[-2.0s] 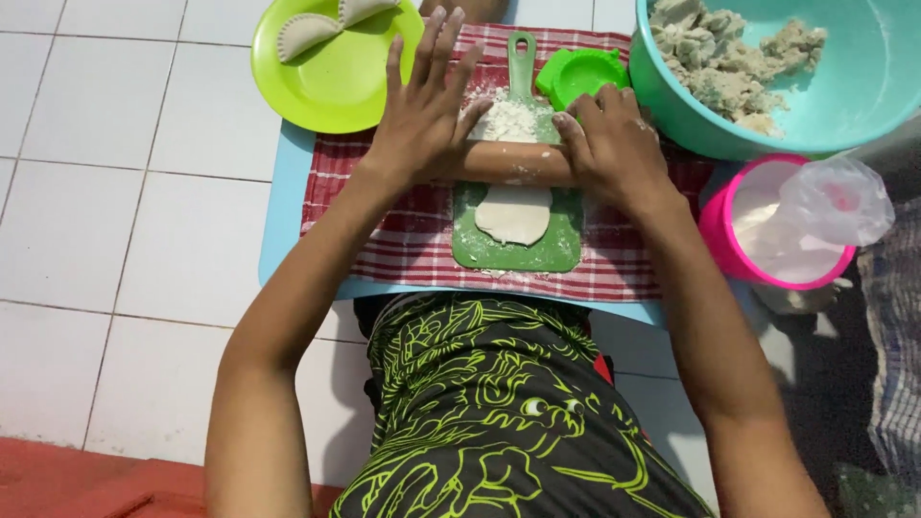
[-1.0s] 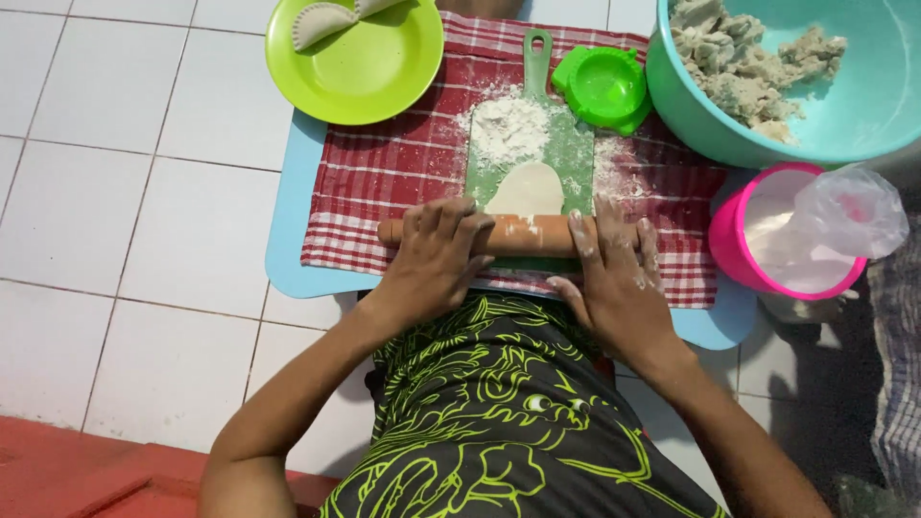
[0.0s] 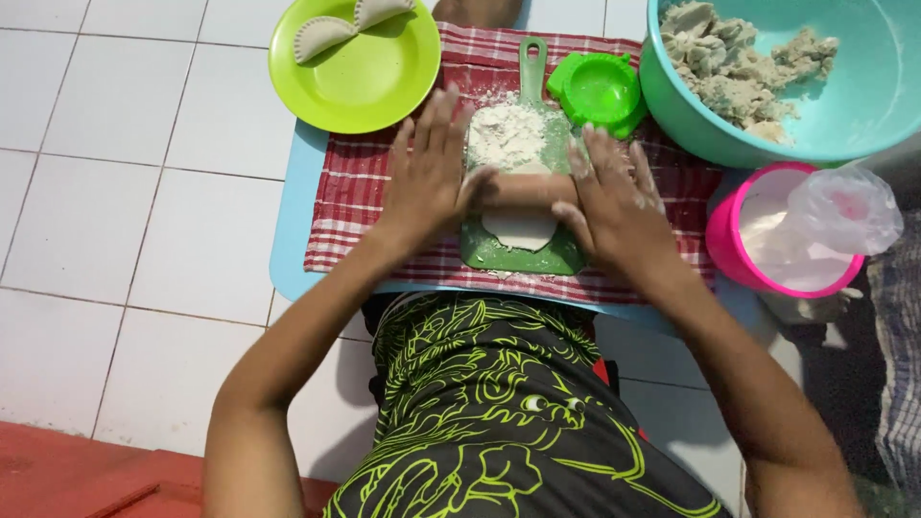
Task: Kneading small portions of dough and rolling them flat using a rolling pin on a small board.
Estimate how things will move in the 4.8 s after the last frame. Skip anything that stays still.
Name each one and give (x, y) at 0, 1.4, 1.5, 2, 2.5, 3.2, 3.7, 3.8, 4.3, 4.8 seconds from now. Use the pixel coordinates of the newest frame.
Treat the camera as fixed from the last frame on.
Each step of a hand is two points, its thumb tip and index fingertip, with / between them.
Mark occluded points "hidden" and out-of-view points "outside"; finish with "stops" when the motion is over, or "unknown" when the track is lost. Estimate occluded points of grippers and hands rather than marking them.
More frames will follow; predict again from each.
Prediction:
wooden rolling pin: (527, 193) (484, 138) stops
flat piece of white dough: (521, 213) (521, 213) (521, 213) (523, 207) (524, 207) (524, 211) (530, 214) (529, 217) (529, 228) (535, 234)
left hand: (495, 165)/(466, 98) (436, 190)/(422, 137) stops
right hand: (559, 207)/(575, 144) (540, 190)/(551, 152) (529, 199)/(544, 160) (527, 191)/(548, 172) (532, 184)/(542, 171) (528, 195)/(543, 176) (544, 197)/(543, 180) (546, 197)/(545, 181) (557, 220)/(541, 202) (552, 227)/(531, 211)

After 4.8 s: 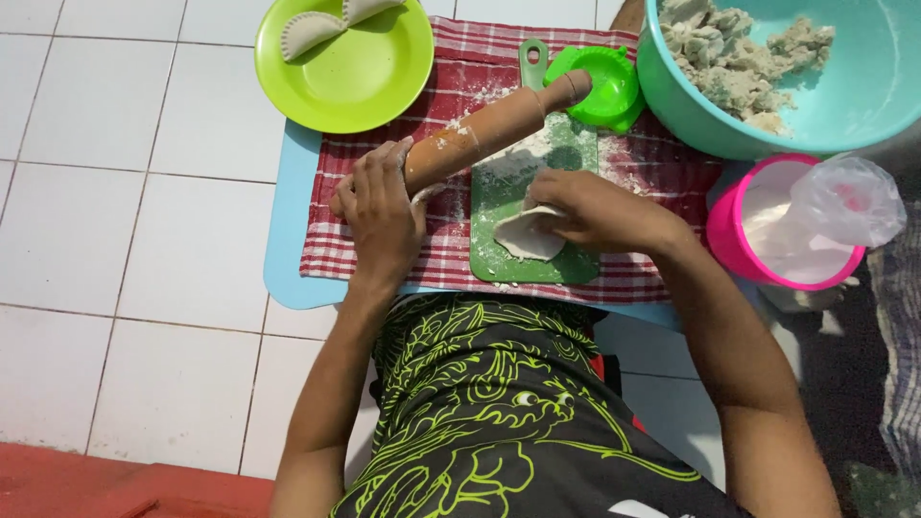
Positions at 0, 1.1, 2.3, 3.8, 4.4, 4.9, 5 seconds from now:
wooden rolling pin: (471, 140) (460, 137) (535, 191) (532, 256) (532, 194) (534, 173) (535, 172)
flat piece of white dough: (530, 233) (520, 220) (529, 228) (532, 254) (533, 220) stops
left hand: (423, 193)/(409, 139) (419, 190)/(400, 140) (506, 164)/(489, 100) (487, 279)/(496, 235) (510, 162)/(497, 113) (507, 129)/(500, 108) (507, 155)/(507, 123)
right hand: (547, 226)/(526, 211) (513, 255)/(535, 245) (583, 146)/(578, 148) (571, 285)/(568, 227) (562, 174)/(567, 120) (566, 126)/(570, 119) (557, 134)/(575, 129)

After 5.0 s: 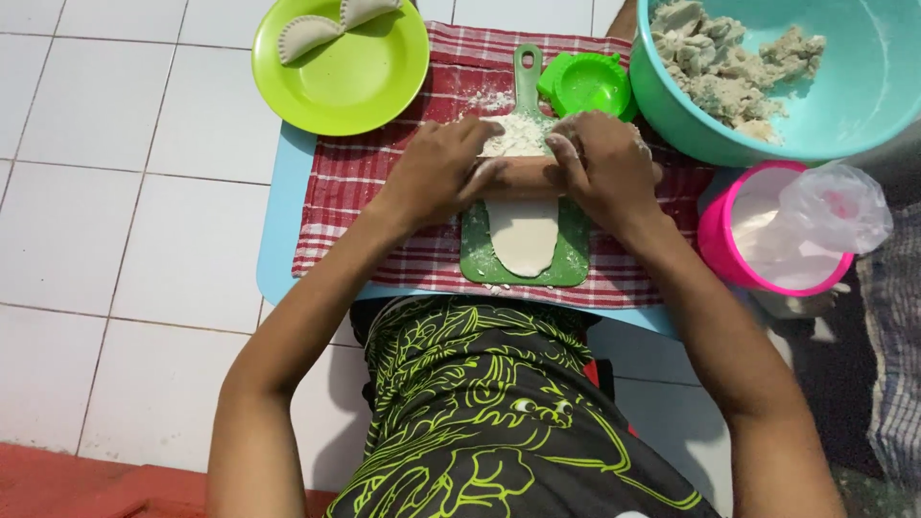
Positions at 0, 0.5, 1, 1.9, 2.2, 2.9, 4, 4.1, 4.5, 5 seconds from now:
wooden rolling pin: (524, 177) (523, 162) (525, 155) (536, 142) (538, 145) (538, 147) (537, 152) (535, 153) (533, 158) (536, 193)
left hand: (496, 160)/(496, 129) (480, 186)/(479, 143) (480, 186)/(457, 139) (482, 182)/(446, 132) (482, 186)/(446, 133) (453, 145)/(427, 122) (460, 150)/(432, 128) (464, 152)/(434, 130) (463, 154)/(434, 131) (477, 168)/(453, 159)
right hand: (546, 140)/(564, 135) (563, 122)/(565, 120) (575, 160)/(594, 171) (533, 208)/(549, 188) (525, 223)/(541, 186) (541, 212)/(543, 175) (566, 228)/(600, 182) (526, 246)/(538, 185) (490, 254)/(515, 250) (558, 223)/(585, 159)

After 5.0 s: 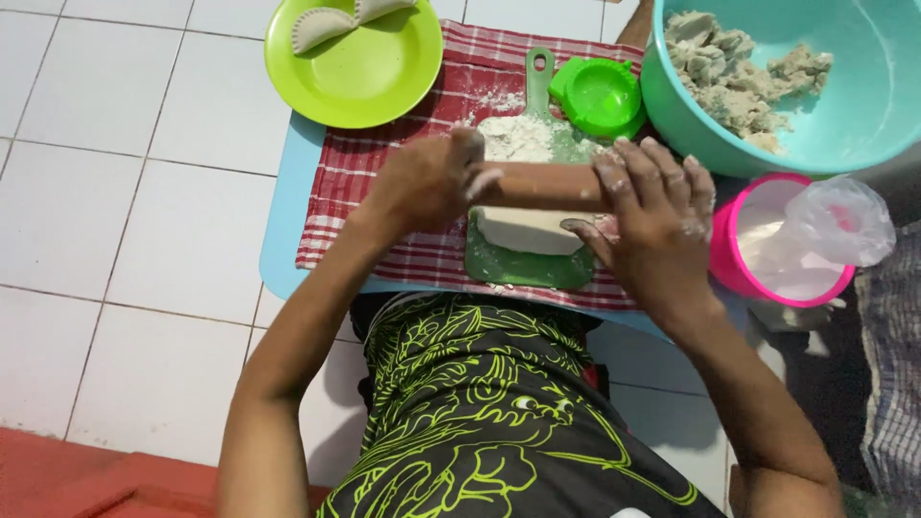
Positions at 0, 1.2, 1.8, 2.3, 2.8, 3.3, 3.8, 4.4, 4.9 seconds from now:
wooden rolling pin: (551, 187) (533, 177) (532, 191) (533, 224) (536, 247) (534, 230) (532, 198) (533, 161) (531, 158)
left hand: (492, 160)/(469, 150) (502, 115)/(483, 105) (494, 143)/(486, 137) (480, 205)/(469, 196) (482, 245)/(482, 220) (476, 212)/(474, 199) (475, 159)/(471, 140) (481, 90)/(468, 101) (484, 85)/(472, 92)
right hand: (572, 217)/(602, 154) (583, 137)/(582, 129) (577, 173)/(593, 132) (567, 241)/(591, 197) (583, 275)/(598, 240) (575, 256)/(594, 212) (567, 191)/(580, 151) (605, 90)/(609, 99) (606, 90)/(610, 111)

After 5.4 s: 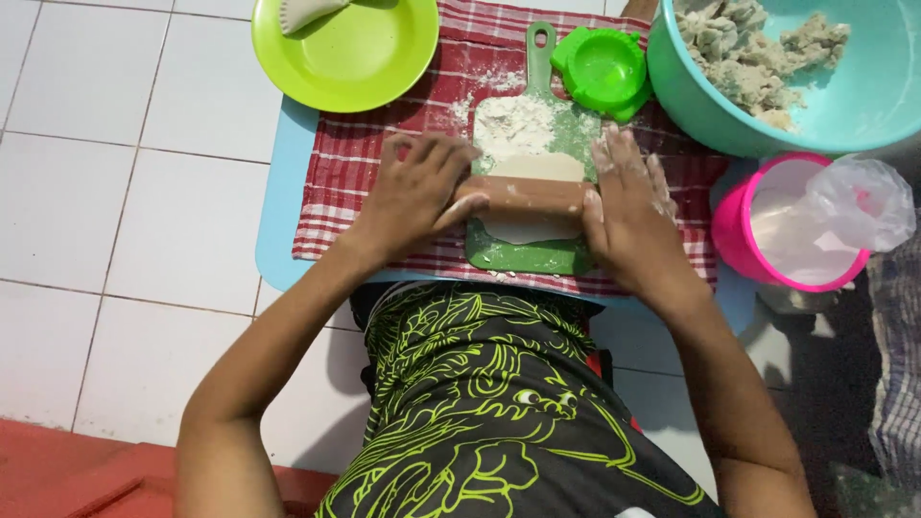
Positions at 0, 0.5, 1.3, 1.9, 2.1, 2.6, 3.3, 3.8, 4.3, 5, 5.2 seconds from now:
wooden rolling pin: (527, 199) (529, 199) (528, 232) (528, 242) (527, 249) (530, 193) (535, 162) (534, 153) (534, 226) (538, 160) (538, 147)
left hand: (483, 193)/(476, 153) (520, 135)/(486, 156) (524, 208)/(514, 170) (525, 233)/(514, 194) (525, 254)/(516, 211) (529, 130)/(508, 88) (520, 91)/(500, 66) (519, 72)/(506, 55) (527, 235)/(524, 192) (539, 107)/(524, 75) (546, 72)/(516, 54)
right hand: (591, 196)/(596, 143) (552, 137)/(565, 99) (542, 203)/(562, 150) (536, 232)/(549, 189) (533, 250)/(544, 203) (553, 125)/(562, 93) (545, 87)/(551, 46) (551, 68)/(556, 34) (535, 233)/(541, 175) (544, 105)/(542, 38) (547, 73)/(560, 20)

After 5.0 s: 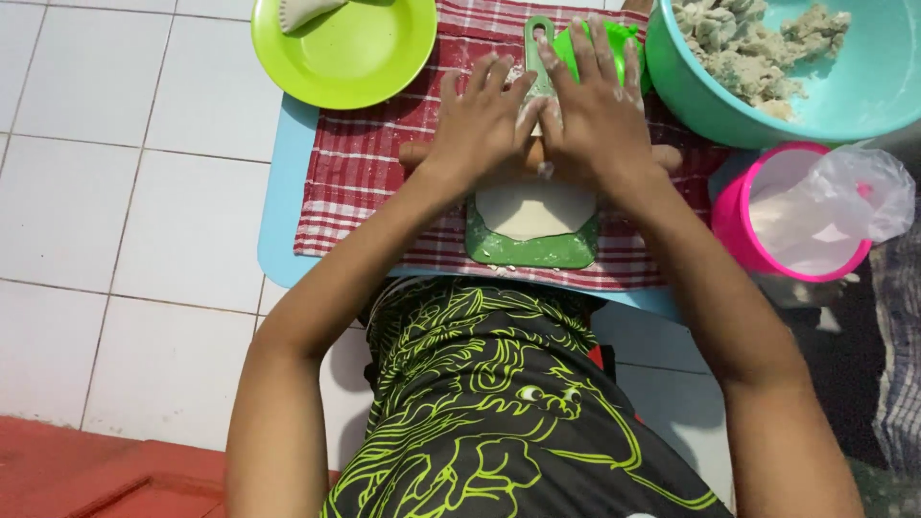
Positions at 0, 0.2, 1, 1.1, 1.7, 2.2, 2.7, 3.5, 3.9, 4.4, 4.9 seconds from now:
wooden rolling pin: (540, 157) (540, 144) (531, 122) (528, 111) (520, 89) stops
left hand: (540, 104)/(526, 72) (548, 69)/(518, 51) (539, 150)/(510, 97) (522, 138)/(500, 84) (525, 125)/(486, 84) stops
right hand: (546, 102)/(543, 35) (549, 70)/(561, 17) (655, 67)/(681, 35) (652, 101)/(659, 109) (542, 190)/(550, 154) (543, 176)/(551, 154) (548, 165)/(553, 155) (543, 169)/(551, 156) (552, 167)/(561, 156) (557, 160)/(572, 161) (564, 178)/(582, 170)

